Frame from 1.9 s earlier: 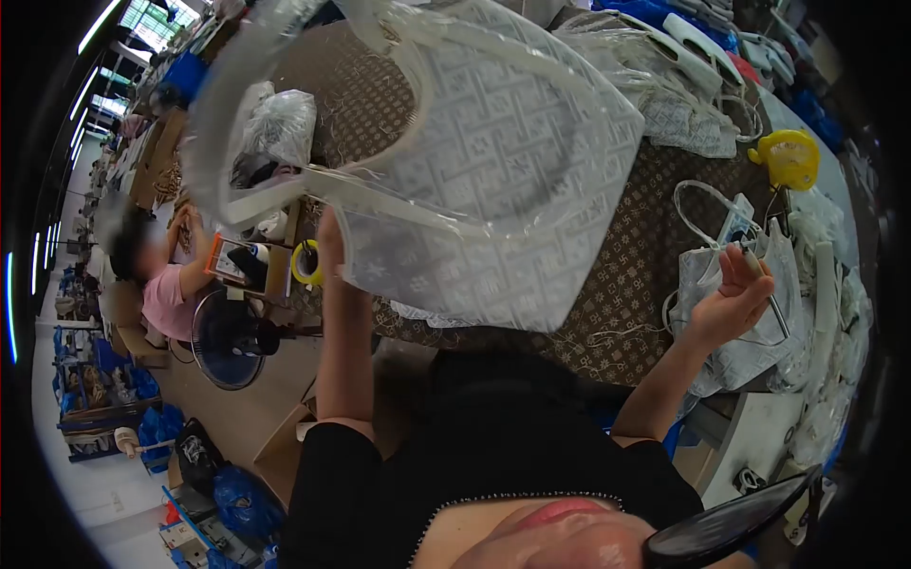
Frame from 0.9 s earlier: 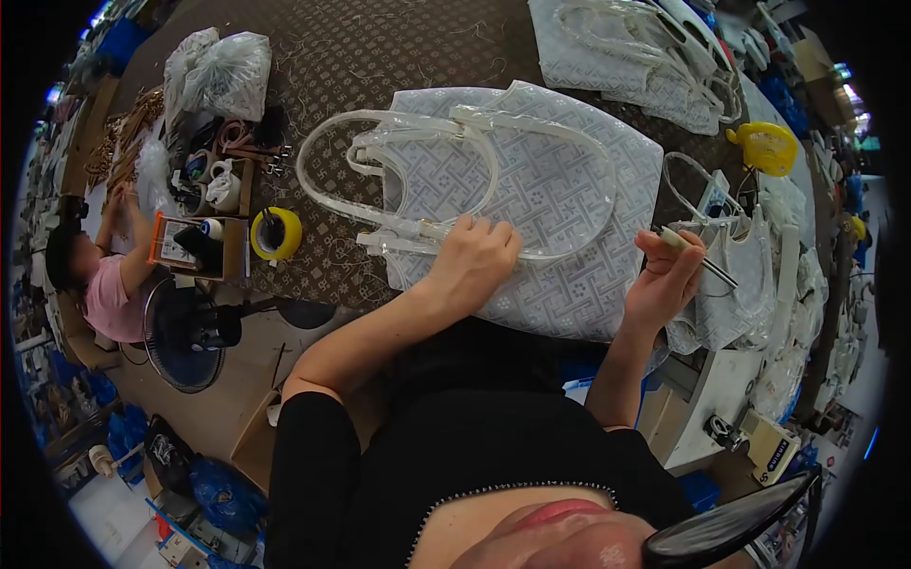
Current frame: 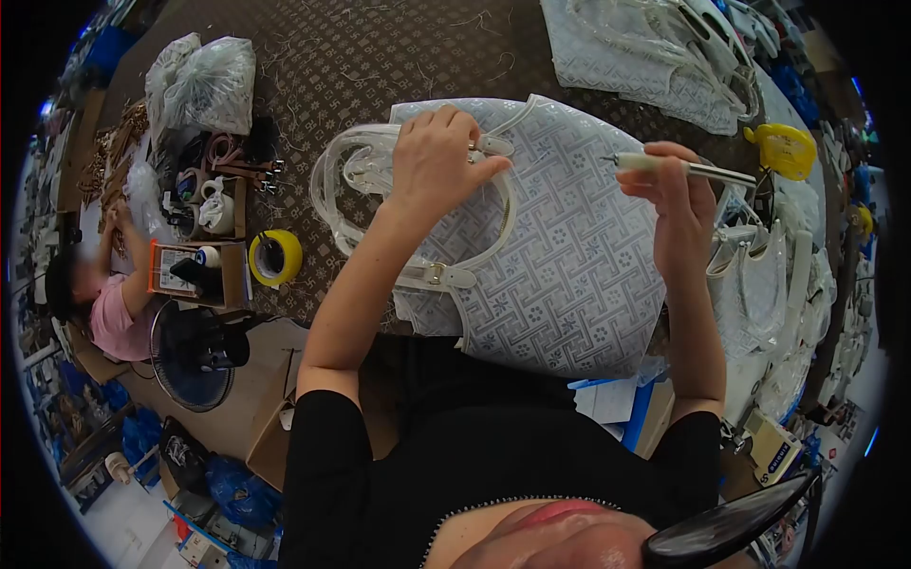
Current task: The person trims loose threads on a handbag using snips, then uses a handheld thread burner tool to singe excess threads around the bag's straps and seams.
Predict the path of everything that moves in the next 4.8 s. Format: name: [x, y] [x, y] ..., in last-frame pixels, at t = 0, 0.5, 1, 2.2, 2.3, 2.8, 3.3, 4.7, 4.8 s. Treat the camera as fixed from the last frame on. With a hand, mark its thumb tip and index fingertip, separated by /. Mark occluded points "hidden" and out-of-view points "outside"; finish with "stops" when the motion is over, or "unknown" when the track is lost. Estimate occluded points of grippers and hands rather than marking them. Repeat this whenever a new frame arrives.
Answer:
white patterned handbag: [555, 242] [543, 223] [531, 212] [531, 225] [532, 226] [527, 221] [523, 224] [509, 234] [510, 232]
pen-shaped thread burner: [680, 168] [562, 78] [547, 79] [551, 79] [551, 80] [554, 79] [548, 81] [531, 93] [531, 94]
left hand: [494, 160]/[469, 139] [466, 151]/[466, 138] [439, 173]/[446, 156] [468, 173]/[475, 171] [467, 173]/[473, 172] [443, 149]/[446, 100] [454, 143]/[458, 105] [467, 163]/[484, 158] [469, 165]/[482, 163]
right hand: [679, 159]/[648, 146] [547, 76]/[527, 83] [528, 85]/[514, 90] [551, 72]/[525, 85] [551, 72]/[525, 84] [554, 71]/[528, 83] [549, 72]/[522, 86] [538, 83]/[514, 109] [536, 84]/[513, 108]

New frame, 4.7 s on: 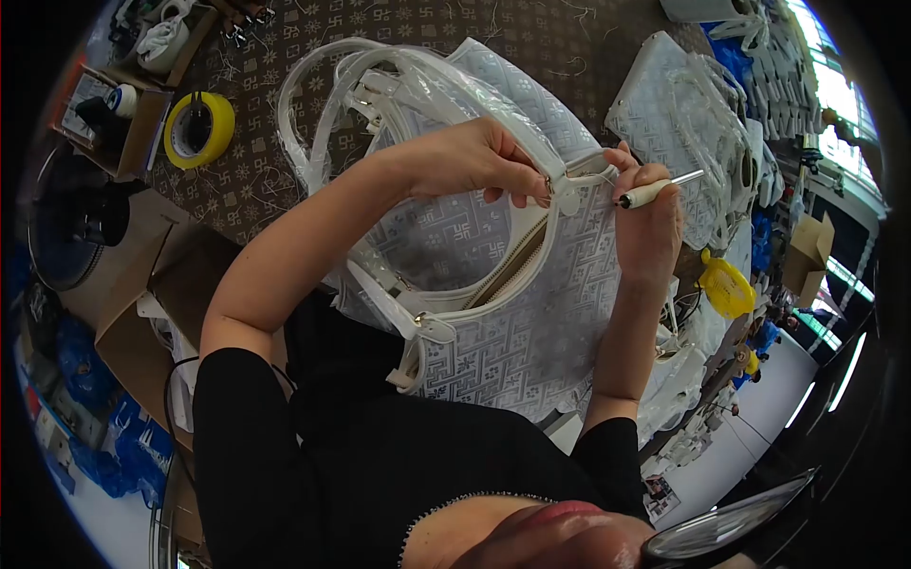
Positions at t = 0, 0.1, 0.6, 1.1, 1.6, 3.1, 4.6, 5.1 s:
white patterned handbag: [534, 299] [537, 298] [542, 297] [550, 297] [531, 311] [527, 306] [570, 286] [571, 282]
pen-shaped thread burner: [660, 188] [659, 189] [659, 191] [660, 190] [685, 215] [682, 194] stops
left hand: [537, 189]/[550, 191] [536, 191]/[544, 193] [531, 192]/[539, 184] [528, 188]/[546, 177] [601, 207]/[661, 195] [550, 189]/[547, 178] [553, 204]/[579, 183] [542, 192]/[548, 187]
right hand: [675, 189]/[630, 182] [673, 188]/[630, 180] [674, 190]/[628, 183] [674, 188]/[627, 185] [709, 220]/[674, 219] [706, 199]/[686, 201] [697, 193]/[679, 203] [696, 193]/[677, 204]

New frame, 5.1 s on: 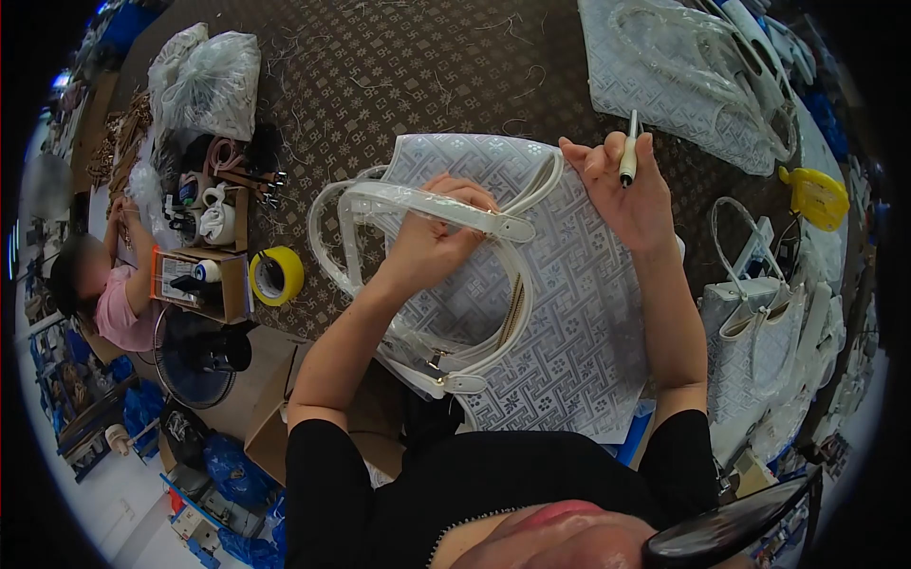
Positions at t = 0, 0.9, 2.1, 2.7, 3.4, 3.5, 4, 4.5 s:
white patterned handbag: [548, 299] [499, 349] [534, 321] [530, 324] [530, 318] [529, 320] [559, 306] [568, 304]
pen-shaped thread burner: [629, 149] [610, 270] [679, 280] [677, 288] [673, 284] [668, 285] [637, 191] [647, 196]
left hand: [492, 231]/[494, 224] [556, 210]/[563, 157] [544, 211]/[548, 206] [541, 210]/[545, 205] [540, 214]/[548, 205] [542, 215]/[547, 212] [521, 210]/[533, 214] [513, 212]/[523, 213]
right hand: [646, 131]/[619, 161] [615, 257]/[582, 290] [716, 206]/[685, 289] [720, 205]/[681, 292] [714, 211]/[679, 289] [710, 210]/[677, 289] [679, 153]/[616, 213] [663, 170]/[616, 208]

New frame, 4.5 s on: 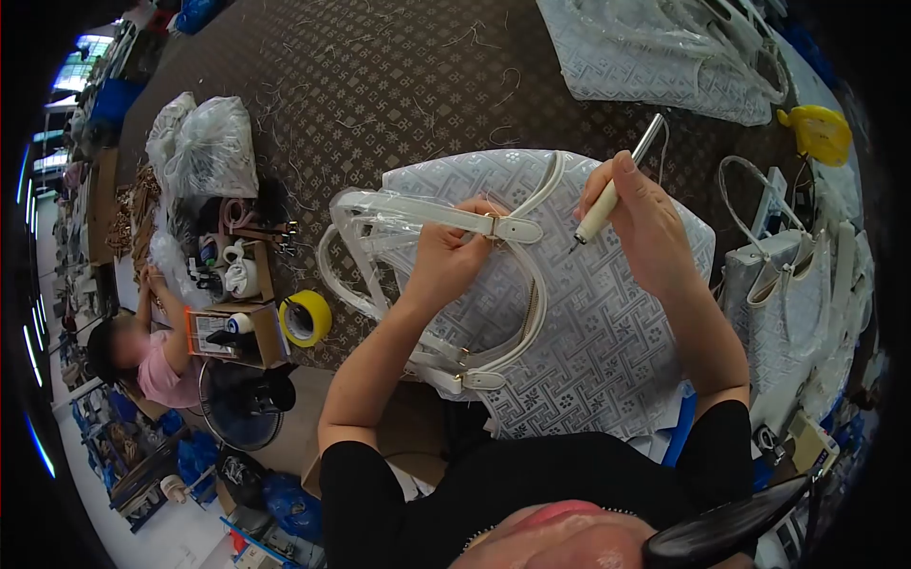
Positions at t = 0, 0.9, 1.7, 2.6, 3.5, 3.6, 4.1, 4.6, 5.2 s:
white patterned handbag: [569, 306] [576, 305] [571, 310] [567, 320] [567, 320] [567, 320] [519, 353] [559, 334] [575, 335]
pen-shaped thread burner: [618, 185] [612, 182] hidden [610, 182] [596, 248] [628, 234] [593, 233] [618, 281] [665, 296]
left hand: [498, 226]/[508, 225] [502, 216]/[504, 213] [501, 224]/[511, 201] [501, 263]/[506, 256] [548, 310]/[551, 296] [504, 293]/[502, 285] [487, 229]/[488, 183] [489, 219]/[520, 195] [524, 237]/[543, 251]
right hand: [628, 153]/[590, 204] [625, 157]/[575, 184] unknown

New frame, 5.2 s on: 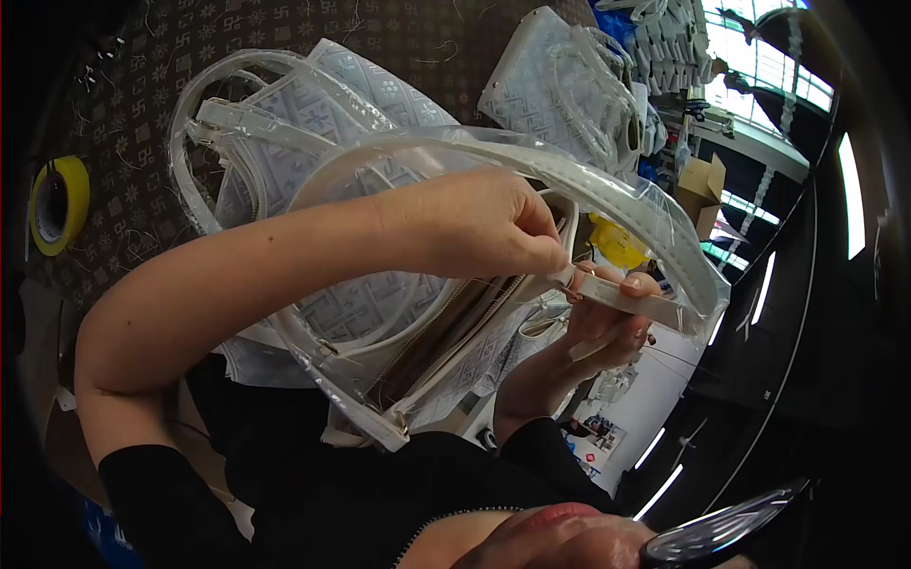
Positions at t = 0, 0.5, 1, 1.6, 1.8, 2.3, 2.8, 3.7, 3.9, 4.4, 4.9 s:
white patterned handbag: [463, 341] [460, 340] [460, 336] [467, 319] [480, 318] [476, 317] [477, 316] [481, 316] [469, 331] [452, 323] [460, 328]
pen-shaped thread burner: [609, 339] [603, 340] [600, 336] [610, 250] [560, 243] [543, 223] [542, 227] [562, 240] [575, 246] [597, 253] [593, 250]
left hand: [549, 254]/[523, 265] [536, 252]/[535, 249] [525, 243]/[520, 256] [480, 199]/[484, 209] [489, 203]/[490, 210] [471, 205]/[475, 218] [482, 217]/[500, 203] [490, 212]/[536, 181] [508, 213]/[589, 206] [502, 224]/[525, 211] [493, 220]/[489, 215]
right hand: [648, 325]/[638, 280] [646, 327]/[637, 284] [638, 325]/[619, 274] [572, 240]/[573, 208] [523, 251]/[532, 228] [517, 236]/[516, 229] [516, 237]/[514, 233] [522, 245]/[531, 221] [522, 247]/[544, 211] [544, 245]/[552, 222] [547, 241]/[553, 216]

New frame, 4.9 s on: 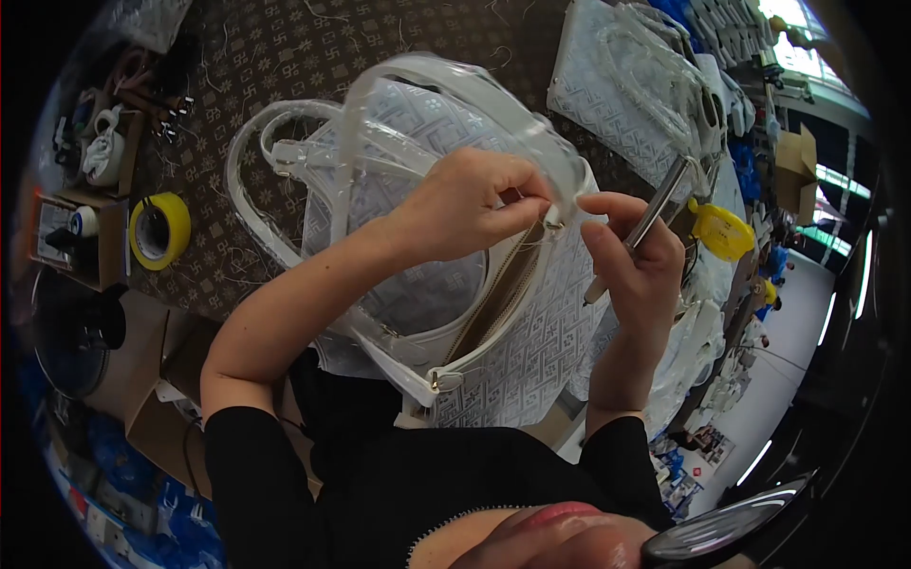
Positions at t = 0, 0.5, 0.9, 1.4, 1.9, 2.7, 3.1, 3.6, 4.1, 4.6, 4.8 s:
white patterned handbag: [520, 320] [533, 304] [547, 301] [543, 304] [596, 331] [559, 319] stops
pen-shaped thread burner: [638, 230] [618, 237] [621, 238] [639, 242] [657, 268] [590, 214] [587, 216] [623, 230] [607, 216] stops
left hand: [535, 211]/[534, 207] [506, 204]/[504, 207] [526, 197]/[539, 192] [509, 202]/[518, 199] [542, 218]/[565, 185] [520, 235]/[547, 198] [520, 236]/[541, 201] [520, 237]/[533, 199] stops
right hand: [587, 225]/[592, 199] [583, 237]/[585, 218] [587, 238]/[589, 222] [626, 236]/[599, 238] [688, 249]/[618, 268] [574, 229]/[573, 224] [571, 241]/[571, 244] [594, 250]/[580, 252] [591, 202]/[577, 222] [591, 209]/[581, 226] [593, 208]/[581, 229]

